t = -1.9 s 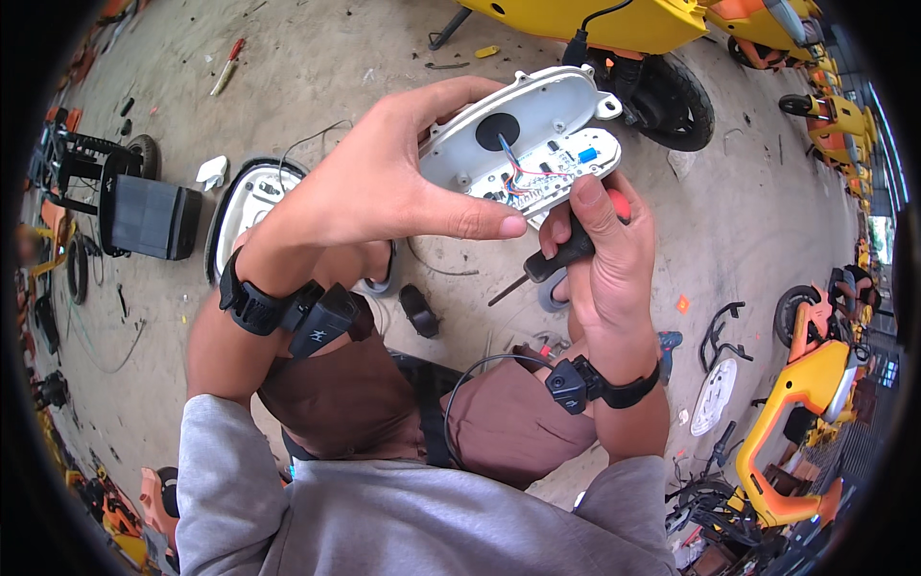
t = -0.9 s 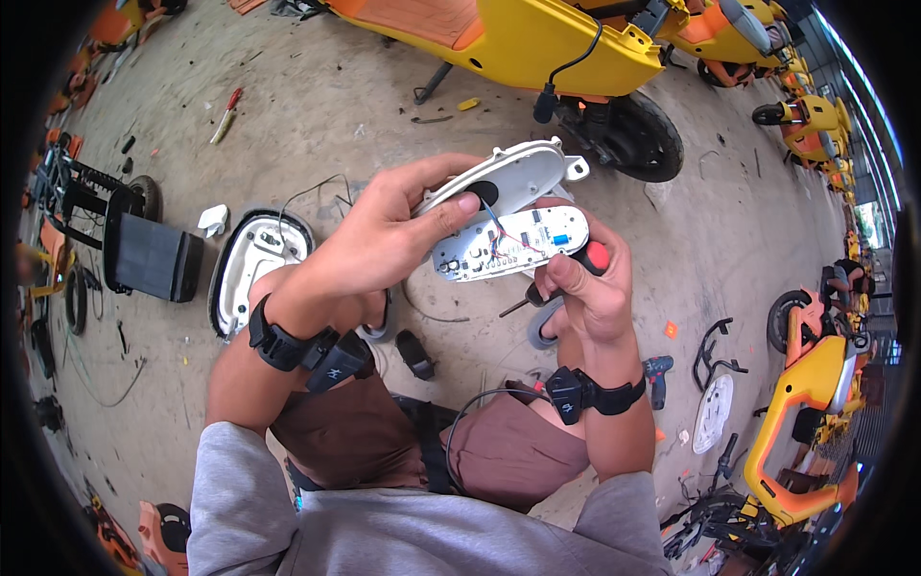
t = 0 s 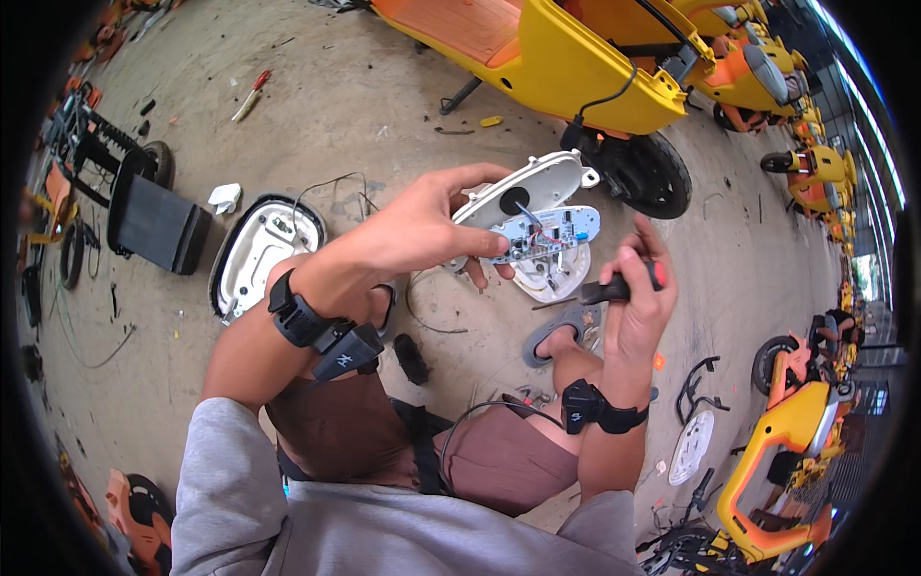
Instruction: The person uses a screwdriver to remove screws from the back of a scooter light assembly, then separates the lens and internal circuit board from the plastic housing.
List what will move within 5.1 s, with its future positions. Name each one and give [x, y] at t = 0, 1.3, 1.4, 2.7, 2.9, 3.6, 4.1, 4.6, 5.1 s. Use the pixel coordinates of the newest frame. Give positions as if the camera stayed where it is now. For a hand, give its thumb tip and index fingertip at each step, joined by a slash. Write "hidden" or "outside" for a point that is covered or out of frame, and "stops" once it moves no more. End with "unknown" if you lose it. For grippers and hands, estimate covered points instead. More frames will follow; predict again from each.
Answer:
white oval plastic housing: [524, 193] [497, 165] [496, 166] [483, 162] [479, 162] stops
white circuit board: [543, 235] [520, 195] [520, 196] [499, 179] [493, 178] stops
black and red screwdriver: [602, 292] [601, 281] [601, 282] [588, 259] [582, 254] [584, 246] stops
left hand: [509, 247]/[521, 191] [484, 218]/[487, 169] [485, 218]/[490, 169] [467, 207]/[479, 155] [465, 206]/[475, 157] [461, 201]/[470, 150] stops
right hand: [627, 261]/[635, 223] [668, 324]/[659, 295] [670, 326]/[661, 297] [633, 299]/[666, 257] [639, 290]/[663, 252] [632, 288]/[666, 245] [634, 301]/[683, 251] [633, 285]/[667, 242] [649, 280]/[665, 258]

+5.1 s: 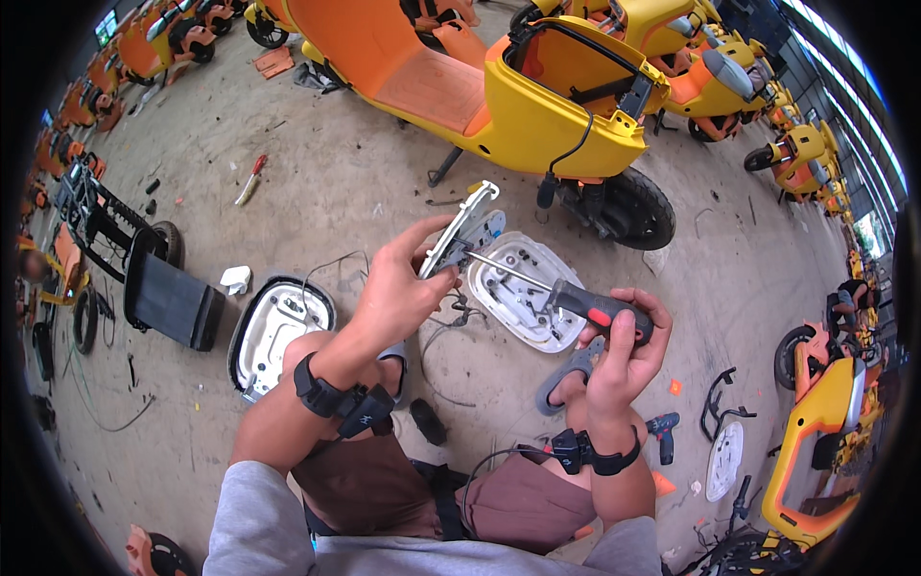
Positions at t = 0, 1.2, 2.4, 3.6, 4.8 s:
white oval plastic housing: [458, 230] [427, 194] [440, 205] [472, 247] [456, 229]
white circuit board: [473, 240] [441, 207] [474, 224] [482, 248] [468, 232]
black and red screwdriver: [567, 297] [546, 360] [530, 343] [560, 354] [530, 343]
white oval lens cover: hidden hidden hidden [562, 275] [534, 293]
left hand: [452, 272]/[453, 225] [430, 237]/[424, 188] [450, 248]/[440, 204] [470, 235]/[486, 240] [444, 219]/[476, 225]
right hand: [625, 315]/[639, 291] [563, 354]/[564, 355] [552, 326]/[556, 324] [586, 285]/[576, 281] [518, 300]/[532, 276]

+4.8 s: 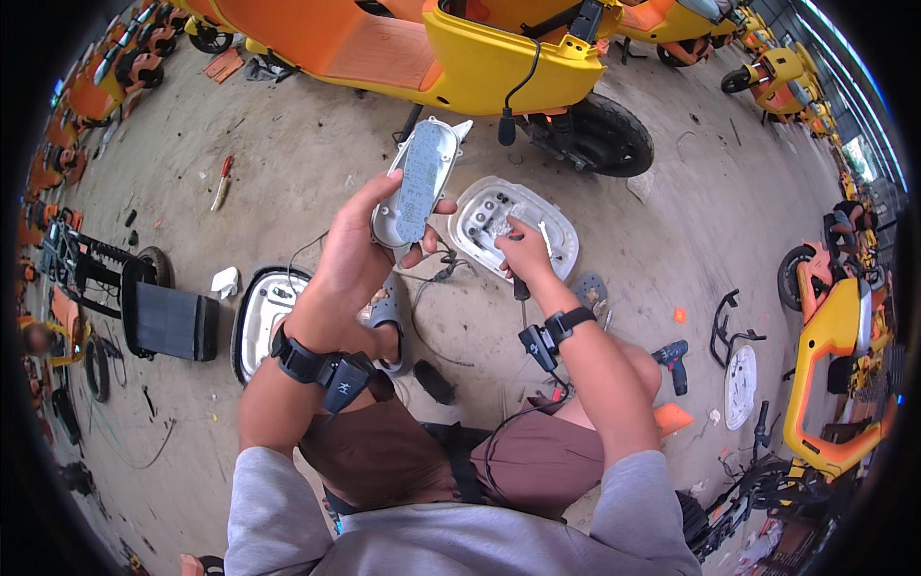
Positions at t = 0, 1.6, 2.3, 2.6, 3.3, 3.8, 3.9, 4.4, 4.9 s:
white oval plastic housing: [407, 181] [454, 193] [465, 242] [459, 254] [457, 249] [472, 255] [480, 263] [470, 227] [469, 234]
white circuit board: [420, 181] [498, 226] [501, 269] [505, 262] [500, 263] [507, 264] [512, 265] [488, 201] [500, 206]
black and red screwdriver: [520, 287] [539, 288] [560, 275] [556, 287] [545, 297] [547, 286] [548, 289] [566, 281] [569, 277]
left hand: [391, 174]/[429, 174] [446, 209]/[442, 192] [464, 244]/[464, 219] [466, 244]/[469, 230] [463, 238]/[471, 224] [464, 256]/[481, 230] [471, 270]/[488, 239] [470, 238]/[466, 210] [461, 228]/[463, 209]
right hand: [499, 245]/[510, 218] [528, 217]/[521, 222] [516, 250]/[507, 246] [513, 243]/[507, 240] [497, 252]/[488, 226] [525, 223]/[518, 207] [531, 222]/[521, 208] [541, 216]/[526, 212] [542, 218]/[535, 228]

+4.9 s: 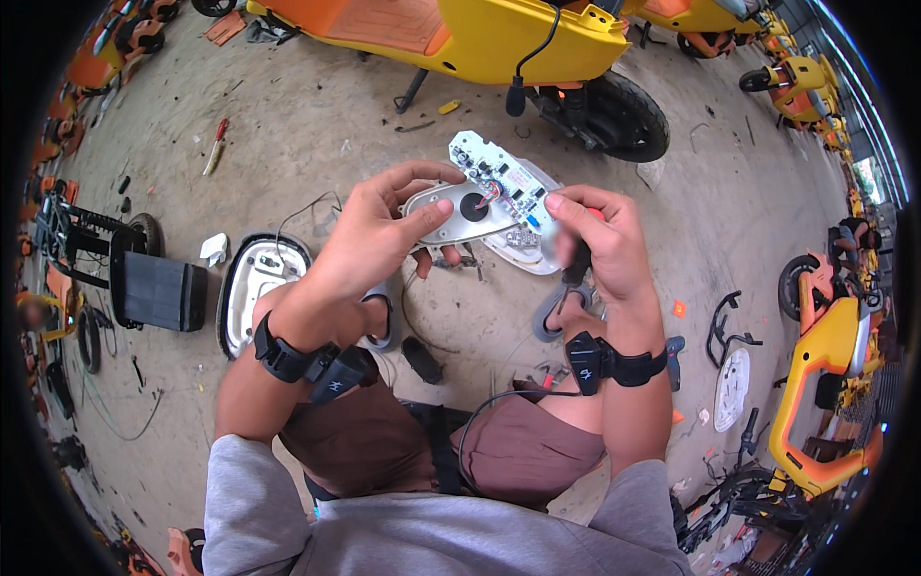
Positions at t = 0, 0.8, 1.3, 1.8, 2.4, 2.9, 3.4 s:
white oval plastic housing: [466, 212] [463, 187] [459, 181] [471, 180] [474, 183] [468, 183] [473, 188]
white circuit board: [504, 181] [503, 194] [491, 208] [500, 214] [504, 219] [496, 222] [498, 227]
black and red screwdriver: [576, 269] [518, 297] [537, 285] [543, 282] [540, 282] [546, 280] [549, 281]
left hand: [457, 204]/[462, 182] [463, 221]/[456, 165] [463, 223]/[452, 158] [466, 237]/[461, 148] [457, 248]/[462, 144] [462, 242]/[455, 151] [462, 247]/[456, 154]
right hand: [551, 200]/[542, 209] [490, 232]/[477, 211] [533, 192]/[519, 211] [566, 208]/[541, 212] [577, 218]/[546, 212] [559, 235]/[534, 231] [568, 228]/[540, 229]

